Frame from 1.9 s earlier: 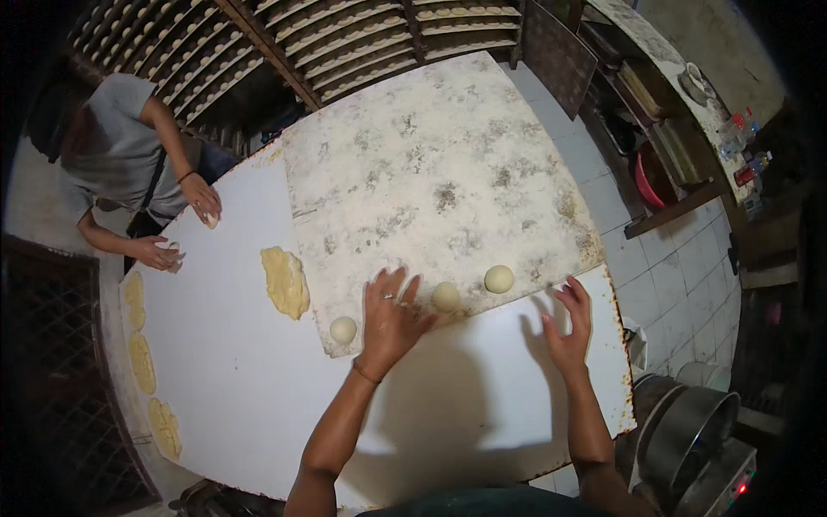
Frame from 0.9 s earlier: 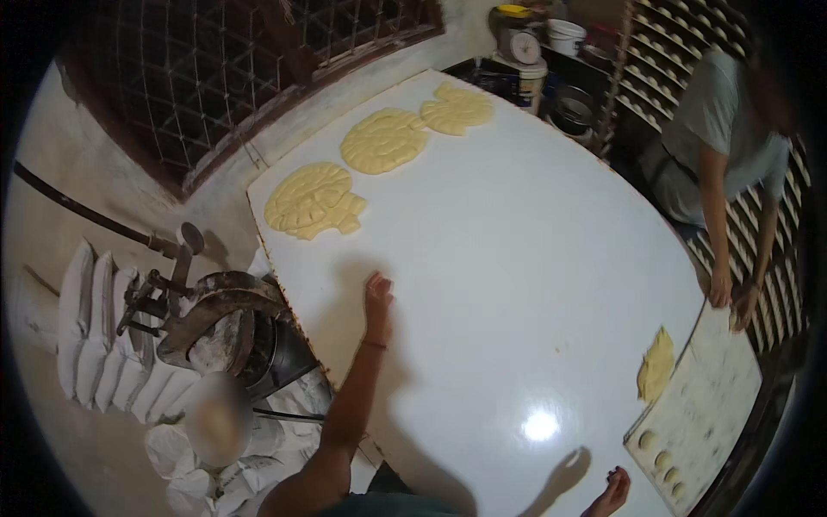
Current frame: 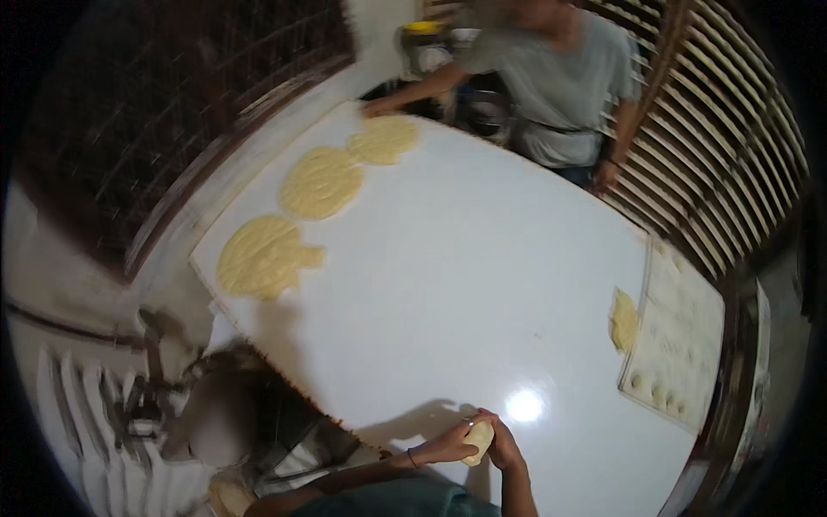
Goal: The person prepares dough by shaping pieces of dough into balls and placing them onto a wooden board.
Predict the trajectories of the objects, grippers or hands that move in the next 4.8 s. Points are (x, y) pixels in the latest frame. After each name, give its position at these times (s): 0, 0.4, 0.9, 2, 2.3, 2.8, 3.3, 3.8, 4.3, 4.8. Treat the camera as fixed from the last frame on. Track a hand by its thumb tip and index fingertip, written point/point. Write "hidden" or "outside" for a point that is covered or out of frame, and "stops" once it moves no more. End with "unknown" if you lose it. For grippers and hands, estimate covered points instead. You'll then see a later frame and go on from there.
dough ball: (477, 443) (546, 478) (504, 455) (542, 396) (517, 391) (537, 406) (524, 370) (529, 387) (681, 398) (695, 407)
dough ball: hidden (598, 469) (587, 504) (628, 499) (605, 508) (600, 492) (608, 500) (643, 482) (700, 412) (702, 411)
left hand: (475, 447)/(490, 417) (547, 482)/(555, 465) (510, 455)/(507, 450) (546, 399)/(544, 398) (520, 394)/(517, 393) (541, 406)/(540, 406) (526, 378)/(523, 376) (533, 380)/(530, 374) (679, 402)/(681, 392) (657, 437)/(665, 421)
right hand: (489, 418)/(482, 415) (607, 463)/(609, 461) (579, 502)/(588, 497) (622, 492)/(622, 493) (601, 503)/(603, 503) (597, 486)/(597, 486) (601, 493)/(603, 494) (645, 482)/(644, 475) (691, 416)/(703, 408) (668, 470)/(671, 466)

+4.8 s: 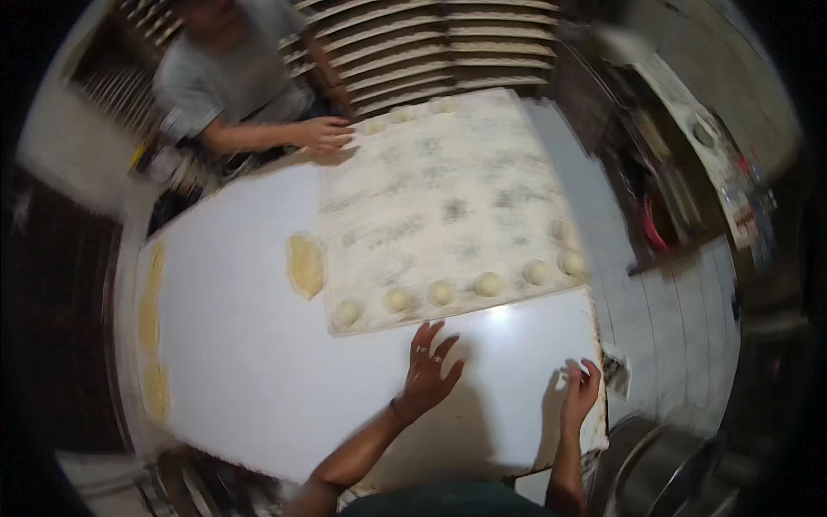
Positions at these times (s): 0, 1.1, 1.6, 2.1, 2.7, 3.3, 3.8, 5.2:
dough ball: hidden (184, 356) (314, 424) (356, 430) (316, 386) (332, 416) (307, 383) (304, 398)
dough ball: hidden hidden hidden (476, 451) (514, 446) (494, 456) (525, 419) (466, 442)
left hand: (460, 362)/(455, 338) (180, 360)/(178, 363) (294, 430)/(293, 407) (354, 413)/(349, 405) (340, 390)/(338, 391) (343, 409)/(340, 410) (318, 384)/(319, 386) (307, 391)/(306, 392)
right hand: (574, 373)/(581, 362) (318, 365)/(326, 357) (289, 418)/(295, 416) (497, 447)/(509, 443) (494, 439)/(494, 440) (487, 445)/(489, 444) (521, 423)/(521, 424) (464, 437)/(471, 433)

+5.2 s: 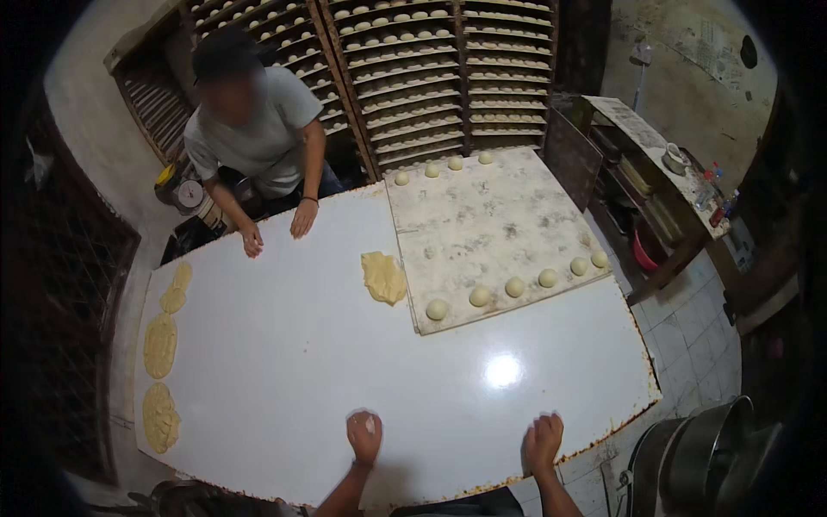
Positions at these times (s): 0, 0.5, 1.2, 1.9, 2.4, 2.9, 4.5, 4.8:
dough ball: (368, 424) (330, 434) (433, 268) (431, 279) stops
dough ball: (547, 427) (491, 275) (469, 267) stops
dough ball: hidden hidden hidden hidden hidden (192, 434) (192, 465) (242, 436)
left hand: (370, 417)/(369, 419) (344, 428)/(342, 431) (445, 284)/(435, 264) (216, 441)/(216, 443) (179, 428)/(182, 431) (192, 426)/(186, 431) (182, 460)/(179, 444) (247, 438)/(235, 408)
right hand: (543, 424)/(549, 418) (488, 286)/(490, 270) (538, 363)/(539, 356) (375, 374)/(378, 373) (362, 382)/(371, 379) (364, 394)/(371, 390) (202, 418)/(207, 404) (237, 424)/(243, 413)

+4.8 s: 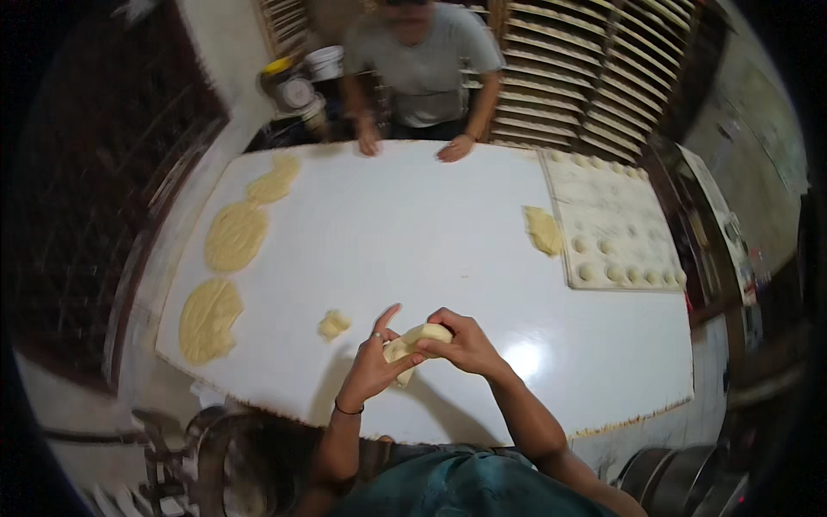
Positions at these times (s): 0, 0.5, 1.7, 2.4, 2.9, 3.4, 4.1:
dough ball: (399, 359) (503, 386) (484, 373) (439, 376) (462, 356) (420, 352) (600, 251)
dough ball: (430, 336) (606, 407) (598, 395) (607, 407) (606, 391) (613, 411) (637, 247)
left hand: (420, 361)/(405, 324) (506, 369)/(503, 355) (490, 369)/(489, 369) (451, 366)/(450, 370) (467, 356)/(465, 352) (428, 350)/(427, 350) (602, 256)/(600, 241)
right hand: (420, 343)/(424, 330) (630, 397)/(630, 393) (598, 390)/(600, 390) (603, 404)/(607, 403) (601, 387)/(602, 387) (615, 407)/(615, 406) (649, 256)/(658, 245)

